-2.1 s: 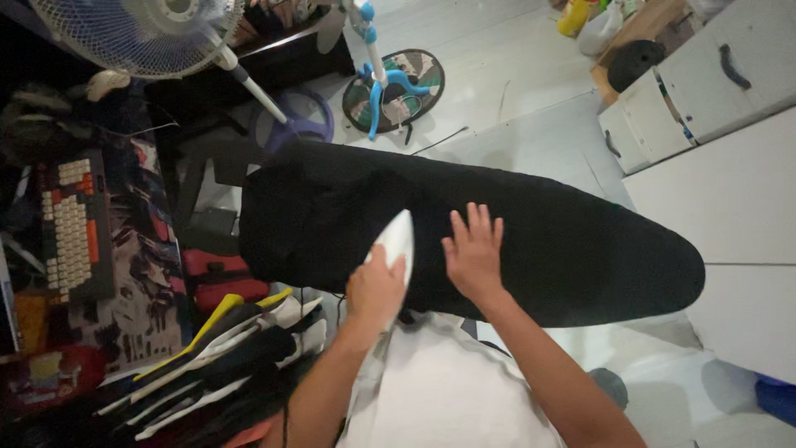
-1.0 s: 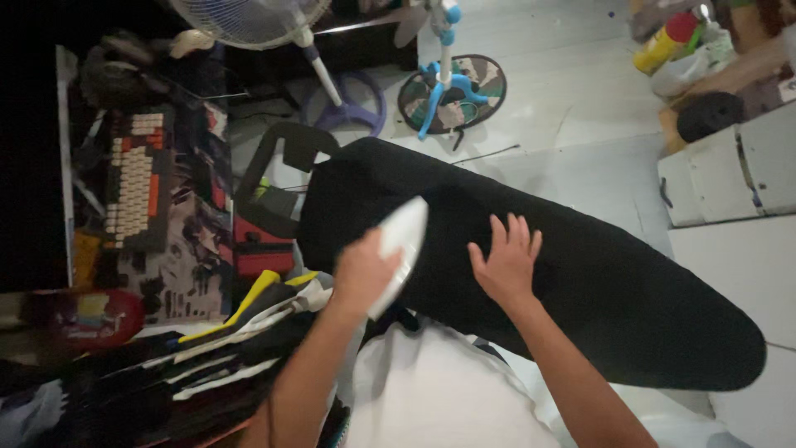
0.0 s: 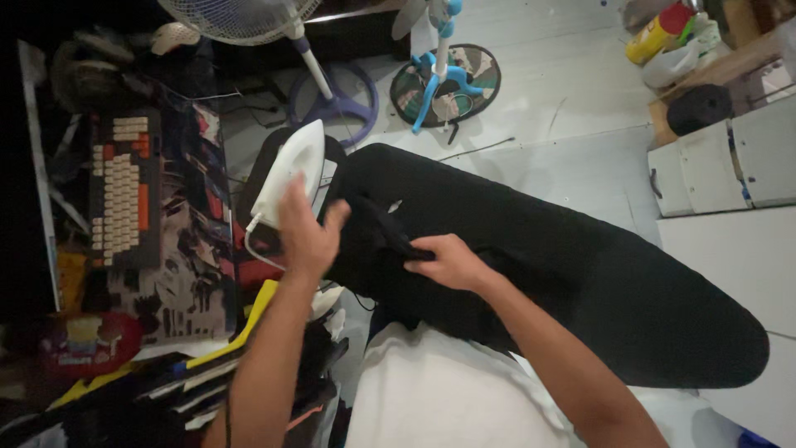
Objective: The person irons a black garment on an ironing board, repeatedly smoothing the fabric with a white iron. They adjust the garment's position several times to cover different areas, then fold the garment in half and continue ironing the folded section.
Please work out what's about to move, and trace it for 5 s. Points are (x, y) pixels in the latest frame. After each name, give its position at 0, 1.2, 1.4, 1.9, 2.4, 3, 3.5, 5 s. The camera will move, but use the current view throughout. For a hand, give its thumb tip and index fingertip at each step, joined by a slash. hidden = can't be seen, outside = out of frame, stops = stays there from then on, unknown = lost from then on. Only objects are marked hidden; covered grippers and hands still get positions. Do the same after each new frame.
black garment: (404, 255) (555, 242) (570, 240) (595, 139) (494, 251) (487, 248) (500, 253) (482, 256)
left hand: (346, 204)/(298, 170) (574, 335)/(561, 308) (592, 323)/(568, 311) (704, 231)/(723, 147) (505, 336)/(505, 329) (461, 265)/(430, 226) (446, 284)/(444, 264) (433, 156)/(421, 161)
right hand: (409, 268)/(407, 253) (699, 342)/(737, 333) (715, 341)/(755, 340) (725, 299)/(787, 314) (618, 303)/(619, 291) (577, 332)/(577, 324) (620, 348)/(615, 326) (641, 238)/(648, 253)

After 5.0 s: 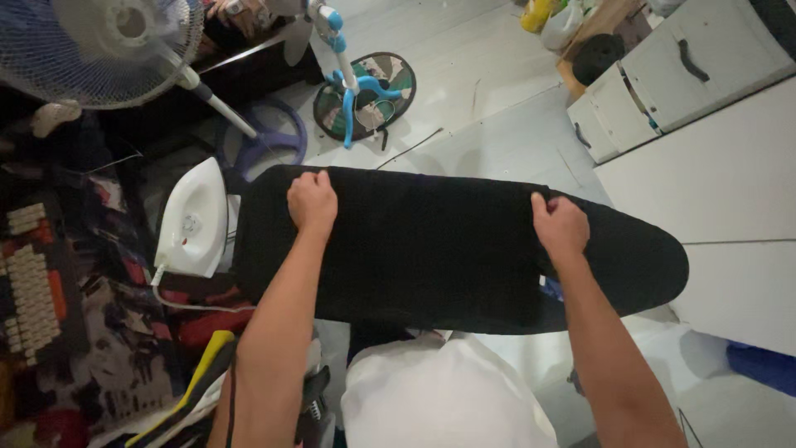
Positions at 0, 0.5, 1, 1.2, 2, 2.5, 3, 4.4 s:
white iron: (193, 221) (193, 221) (193, 221) (193, 221) (193, 221) (193, 221) (193, 221) (327, 225)
black garment: (433, 251) (429, 244) (427, 250) (433, 248) (429, 248) (409, 245) (404, 247) (432, 253)
left hand: (323, 172)/(316, 180) (309, 153)/(297, 162) (319, 247)/(305, 254) (322, 245)/(314, 249) (302, 235)/(300, 237) (299, 178)/(291, 184) (297, 169)/(290, 166) (327, 210)/(309, 209)
right hand: (536, 195)/(550, 206) (546, 170)/(554, 183) (520, 271)/(535, 276) (532, 270)/(534, 273) (545, 248)/(553, 245) (519, 273)/(546, 251) (518, 274)/(550, 241) (505, 251)/(518, 226)

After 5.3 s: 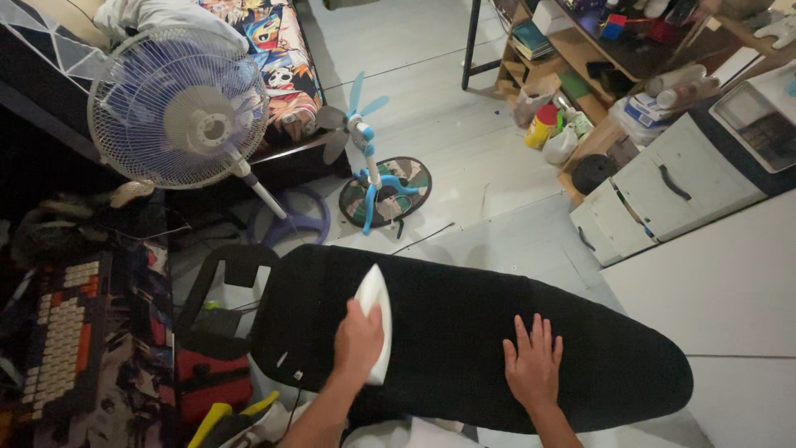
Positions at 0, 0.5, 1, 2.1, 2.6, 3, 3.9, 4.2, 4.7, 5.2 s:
white iron: (371, 326) (387, 280) (415, 325) (473, 295) (486, 341) (506, 322) (421, 324) (347, 328) (311, 278) (340, 337)
left hand: (376, 307)/(362, 309) (394, 253)/(378, 257) (425, 304)/(409, 307) (487, 274)/(467, 273) (504, 328)/(483, 325) (525, 304)/(502, 301) (438, 319)/(422, 317) (355, 313)/(338, 315) (313, 257)/(299, 263) (349, 342)/(342, 328)
right hand: (508, 341)/(521, 318) (509, 346)/(523, 321) (509, 351)/(522, 326) (507, 351)/(523, 326) (525, 352)/(538, 328) (549, 354)/(557, 331) (482, 329)/(504, 305) (413, 324)/(431, 295) (407, 327)/(425, 296) (419, 331)/(432, 299)

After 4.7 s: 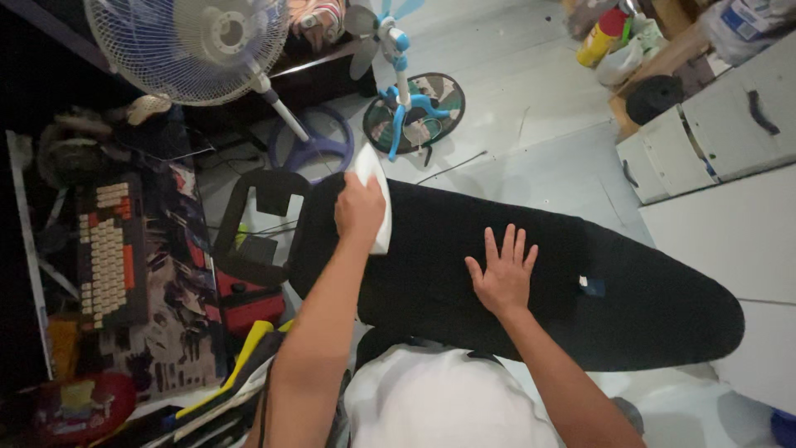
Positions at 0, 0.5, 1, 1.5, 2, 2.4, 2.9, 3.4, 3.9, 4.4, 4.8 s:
white iron: (369, 200) (406, 264) (549, 294) (587, 239) (573, 262) (477, 216) (387, 250) (384, 201) (458, 216) (561, 272) (582, 276)
left hand: (375, 178)/(358, 184) (417, 269)/(406, 255) (574, 303)/(550, 292) (608, 219)/(583, 217) (598, 255)/(576, 248) (486, 196)/(466, 195) (388, 234)/(370, 235) (384, 176)/(367, 182) (469, 195)/(448, 196) (583, 255)/(555, 248) (607, 263)/(579, 260)
right hand: (468, 259)/(490, 229) (481, 264)/(498, 233) (598, 299)/(620, 279) (602, 297)/(617, 277) (589, 294)/(614, 275) (586, 292)/(613, 274) (581, 293)/(606, 275) (581, 296)/(606, 277) (586, 296)/(611, 278) (592, 297)/(616, 280) (616, 298)/(624, 280)

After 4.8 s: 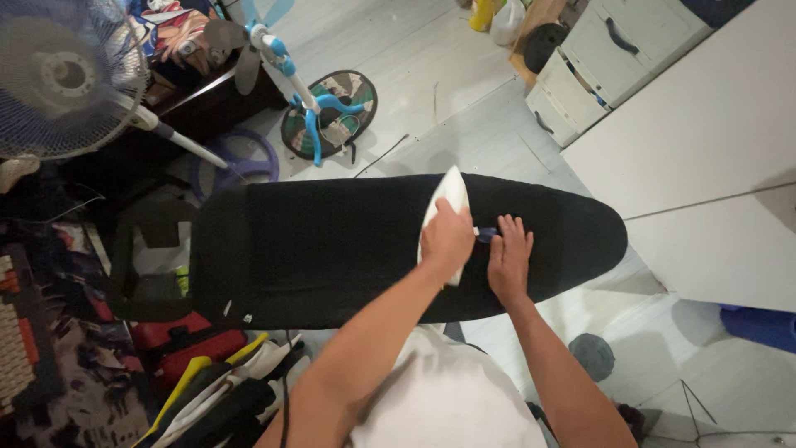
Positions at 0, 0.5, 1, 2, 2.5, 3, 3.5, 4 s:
white iron: (448, 225) (343, 228) (178, 252) (137, 264) stops
black garment: (366, 251) (366, 251) (366, 251) (374, 246) (377, 224) (371, 261) (370, 256) (382, 258)
left hand: (466, 208)/(447, 211) (355, 213)/(340, 213) (177, 237)/(165, 241) (268, 234)/(263, 240) (180, 186)/(188, 189) (259, 361)/(254, 364) (245, 201)/(241, 205) (253, 179)/(247, 183)
right hand: (496, 239)/(501, 220) (401, 217)/(417, 185) (340, 234)/(351, 199) (455, 237)/(473, 226) (518, 198)/(508, 170) (476, 366)/(487, 357) (458, 183)/(472, 180) (469, 167)/(478, 170)

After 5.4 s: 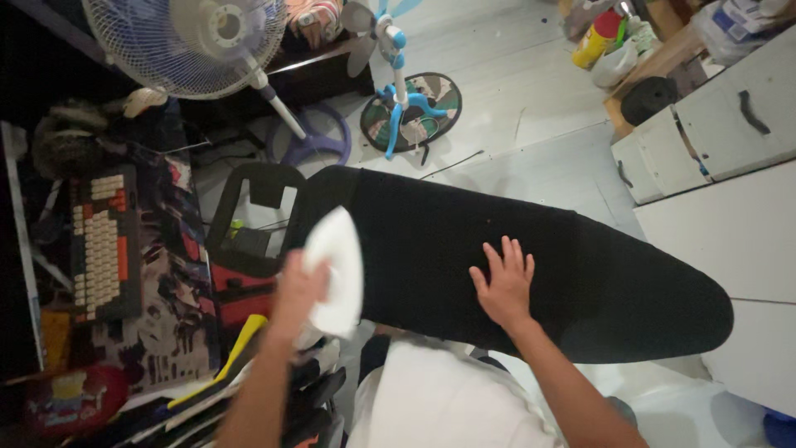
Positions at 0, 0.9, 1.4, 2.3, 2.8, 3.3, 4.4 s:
white iron: (331, 271) (385, 190) (407, 276) (422, 193) (457, 315) (450, 205) (487, 215)
left hand: (326, 266)/(315, 262) (388, 164)/(372, 170) (412, 264)/(398, 265) (429, 165)/(411, 169) (472, 314)/(453, 310) (457, 178)/(436, 182) (496, 192)/(475, 191)
right hand: (474, 269)/(488, 245) (556, 289)/(566, 267) (560, 284)/(571, 263) stops

